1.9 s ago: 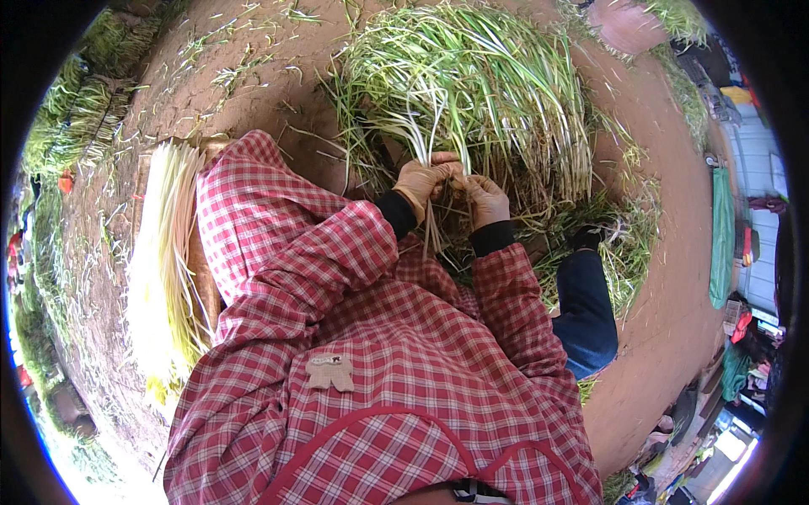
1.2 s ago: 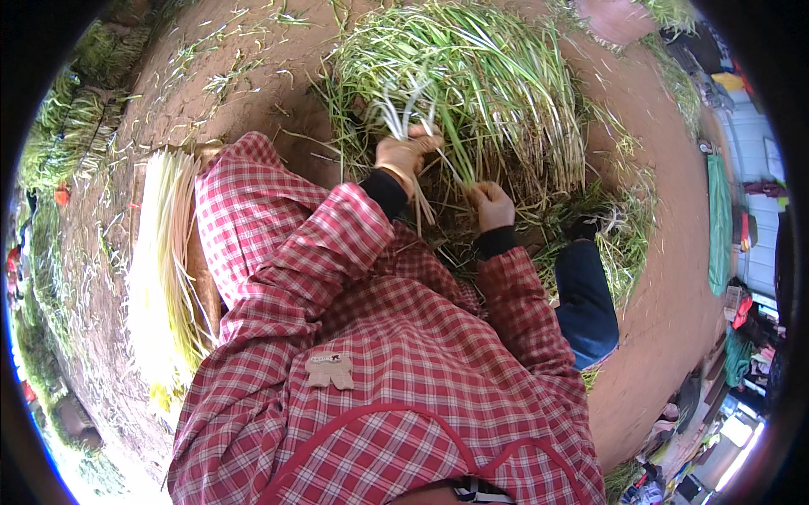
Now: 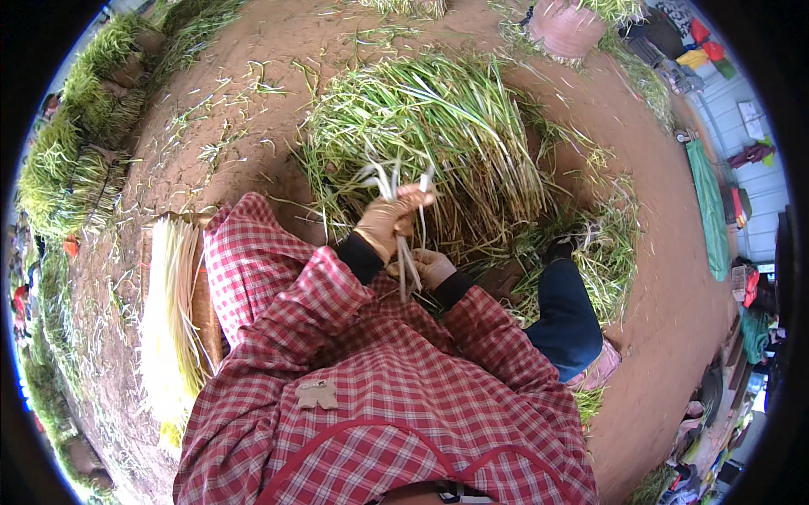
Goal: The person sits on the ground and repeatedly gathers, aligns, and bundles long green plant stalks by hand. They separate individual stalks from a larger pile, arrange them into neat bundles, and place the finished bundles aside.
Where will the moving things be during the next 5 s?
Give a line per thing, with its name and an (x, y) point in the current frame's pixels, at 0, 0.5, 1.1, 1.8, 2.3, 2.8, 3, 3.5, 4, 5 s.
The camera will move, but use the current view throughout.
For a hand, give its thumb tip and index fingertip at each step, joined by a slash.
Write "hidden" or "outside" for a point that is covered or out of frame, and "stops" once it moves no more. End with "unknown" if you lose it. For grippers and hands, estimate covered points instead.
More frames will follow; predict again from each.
bundle of pale peeled stalks: (392, 206) (344, 175) (388, 195) (377, 197) (364, 180) (382, 205) (382, 205) (371, 198) (356, 179) (363, 197)
long green stalk: hidden (482, 124) (421, 196) (402, 184) (401, 184) (400, 194) (405, 187) (399, 194) (386, 174) hidden
left hand: (412, 193)/(420, 185) (359, 157)/(369, 153) (410, 184)/(415, 184) (404, 185)/(401, 188) (388, 169)/(383, 171) (411, 200)/(414, 197) (407, 199)/(408, 199) (400, 191)/(396, 190) (379, 169)/(382, 166) (366, 175)/(380, 170)
right hand: (409, 255)/(405, 256) (495, 143)/(500, 144) (439, 227)/(436, 224) (419, 206)/(416, 205) (447, 220)/(427, 227) (420, 210)/(419, 209) (430, 206)/(427, 207) (437, 205)/(433, 207) (472, 263)/(481, 236) (442, 238)/(445, 236)

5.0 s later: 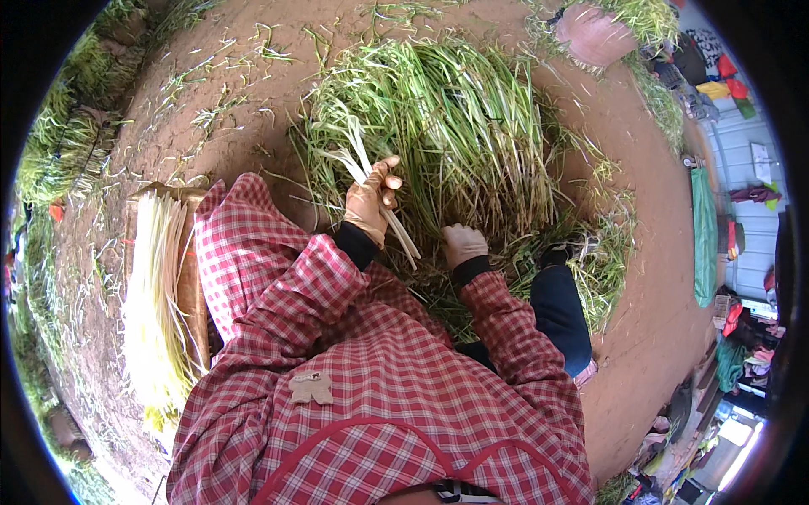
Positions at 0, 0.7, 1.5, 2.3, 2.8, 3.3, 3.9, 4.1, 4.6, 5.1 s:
bundle of pale peeled stalks: (372, 189) (381, 191) (394, 199) (323, 125) (344, 147) (354, 175) (387, 199) (392, 205) (393, 192) (372, 191)
long green stalk: hidden (521, 100) (416, 193) (386, 146) (393, 157) hidden hidden hidden hidden hidden
long green stalk: hidden hidden hidden hidden hidden (441, 164) (431, 193) (423, 194) (423, 191) (401, 184)
left hand: (378, 166)/(393, 162) (392, 172)/(409, 167) (421, 200)/(417, 201) (350, 114)/(349, 105) (375, 142)/(383, 131) (380, 157)/(388, 151) (411, 188)/(417, 185) (420, 203)/(418, 200) (418, 191)/(421, 186) (399, 187)/(396, 185)
right hand: (445, 237)/(449, 234) (525, 146)/(520, 141) (435, 217)/(432, 215) (451, 227)/(455, 222) (422, 223)/(438, 191) (449, 181)/(450, 176) (439, 224)/(439, 221) (430, 226)/(426, 222) (438, 214)/(421, 215) (431, 214)/(427, 211)

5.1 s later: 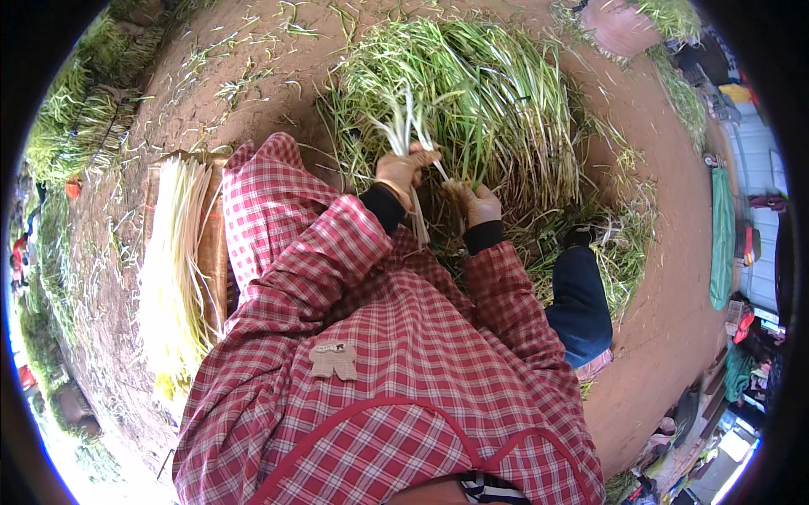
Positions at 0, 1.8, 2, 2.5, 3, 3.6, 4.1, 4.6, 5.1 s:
bundle of pale peeled stalks: (402, 157) (380, 141) (380, 143) (403, 155) (380, 145) (358, 134) (382, 161) (403, 166) (390, 145)
handful of leafy green stalks: hidden (558, 111) (523, 117) (491, 133) hidden hidden hidden hidden hidden
long green stalk: hidden hidden hidden hidden hidden hidden (442, 171) (440, 158) (432, 146)
left hand: (430, 154)/(426, 152) (384, 116)/(396, 106) (384, 118)/(396, 109) (414, 133)/(432, 132) (383, 115)/(396, 108) (358, 102)/(369, 94) (389, 138)/(399, 136) (426, 157)/(420, 159) (419, 134)/(409, 135)
right hand: (460, 184)/(456, 180) (553, 147)/(554, 134) (524, 156)/(523, 148) (491, 163)/(493, 162) (451, 211)/(446, 190) (487, 253)/(487, 256) (461, 191)/(465, 189) (467, 174)/(470, 164) (465, 173)/(463, 173)

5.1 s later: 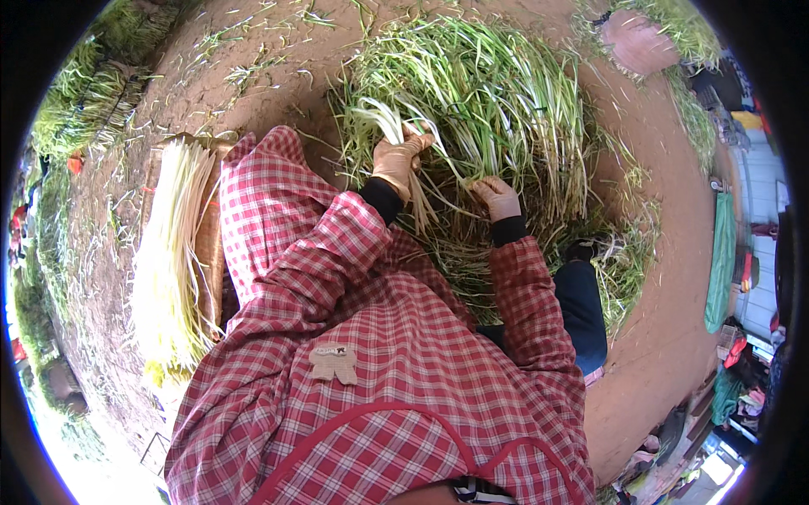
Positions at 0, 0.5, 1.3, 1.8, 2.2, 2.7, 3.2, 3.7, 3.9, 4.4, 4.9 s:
bundle of pale peeled stalks: (397, 145) (408, 163) (370, 126) (379, 168) (397, 189) (410, 188) (407, 186) (396, 156) (405, 162) (406, 178) (396, 170)
long green stalk: (440, 149) (442, 155) (422, 129) hidden hidden hidden hidden hidden hidden hidden hidden
long green stalk: hidden hidden hidden (479, 163) (449, 170) (437, 174) (425, 174) (435, 168) (434, 161) (432, 167) (423, 165)
left hand: (428, 136)/(418, 136) (436, 155)/(435, 155) (397, 110)/(386, 110) (390, 152)/(403, 150) (407, 170)/(421, 171) (429, 179)/(437, 178) (434, 177)/(435, 174) (426, 153)/(426, 148) (435, 160)/(437, 153) (436, 175)/(432, 179) (429, 166)/(424, 161)
right hand: (472, 179)/(470, 178) (446, 173)/(449, 174) (573, 204)/(594, 185) (464, 192)/(471, 192) (471, 191)/(473, 184) (447, 201)/(448, 197) (447, 192)/(450, 188) (476, 228)/(477, 221) (453, 185)/(449, 182) (437, 187)/(438, 186) (470, 180)/(466, 178)

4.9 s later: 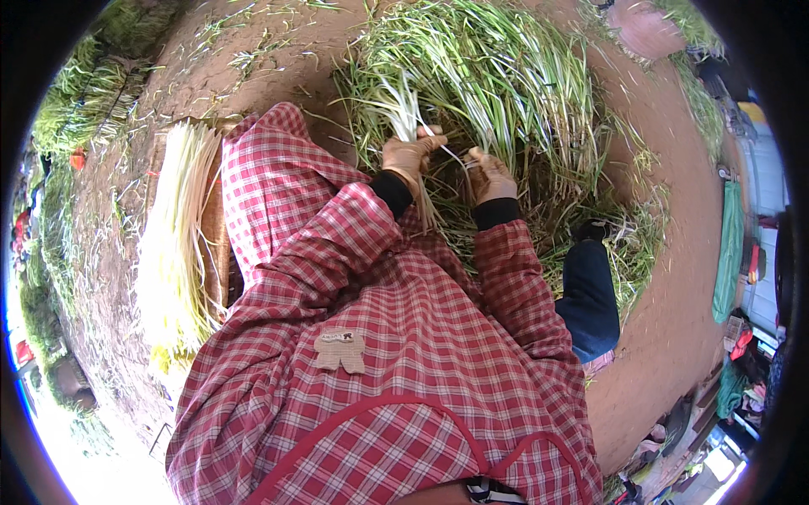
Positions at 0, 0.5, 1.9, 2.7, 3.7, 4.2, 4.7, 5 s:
bundle of pale peeled stalks: (408, 144) (394, 120) (411, 157) (419, 149) (424, 154) (373, 106) (433, 160) (425, 158)
long green stalk: hidden hidden (550, 87) (501, 85) (456, 138) (416, 115) (449, 169) hidden
left hand: (442, 139)/(437, 135) (427, 115)/(424, 109) (421, 127)/(435, 125) (432, 128)/(449, 130) (451, 149)/(455, 150) (409, 93)/(404, 86) (457, 153)/(460, 154) (435, 135)/(454, 138)
right hand: (484, 155)/(479, 153) (517, 249)/(527, 236) (550, 139)/(549, 131) (502, 131)/(503, 129) (467, 164)/(463, 164) (502, 241)/(508, 242) (452, 187)/(455, 191) (520, 145)/(529, 149)

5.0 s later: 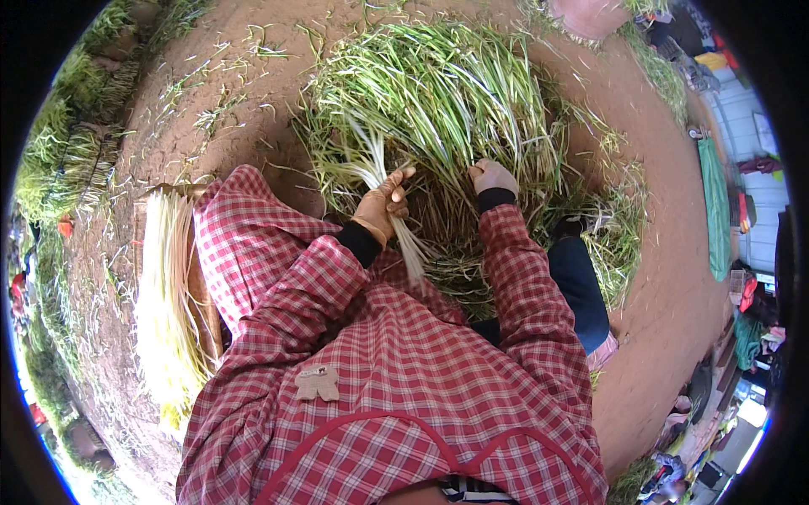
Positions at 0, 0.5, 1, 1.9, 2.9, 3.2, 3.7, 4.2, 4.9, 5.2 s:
bundle of pale peeled stalks: (383, 194) (383, 186) (390, 177) (397, 190) (356, 166) (371, 186) (380, 195) (383, 194) (385, 189) (374, 193)
long green stalk: (468, 149) (441, 167) (419, 174) (428, 182) (394, 166) hidden hidden hidden hidden hidden
long green stalk: hidden hidden hidden hidden hidden hidden (562, 99) (427, 190) (410, 184) (421, 178)
left hand: (389, 171)/(408, 170) (401, 168)/(412, 167) (420, 172)/(416, 171) (424, 185)/(422, 183) (386, 156)/(390, 150) (392, 161)/(399, 160) (385, 171)/(403, 168) (404, 179)/(410, 179) (410, 181)/(411, 176) (396, 179)/(400, 181)
right hand: (475, 162)/(486, 163) (449, 204)/(447, 203) (450, 197)/(442, 196) (432, 198)/(433, 195) (433, 218)/(436, 198) (438, 187)/(443, 188) (566, 137)/(565, 132) (436, 218)/(435, 213) (432, 209)/(423, 211) (432, 201)/(429, 199)

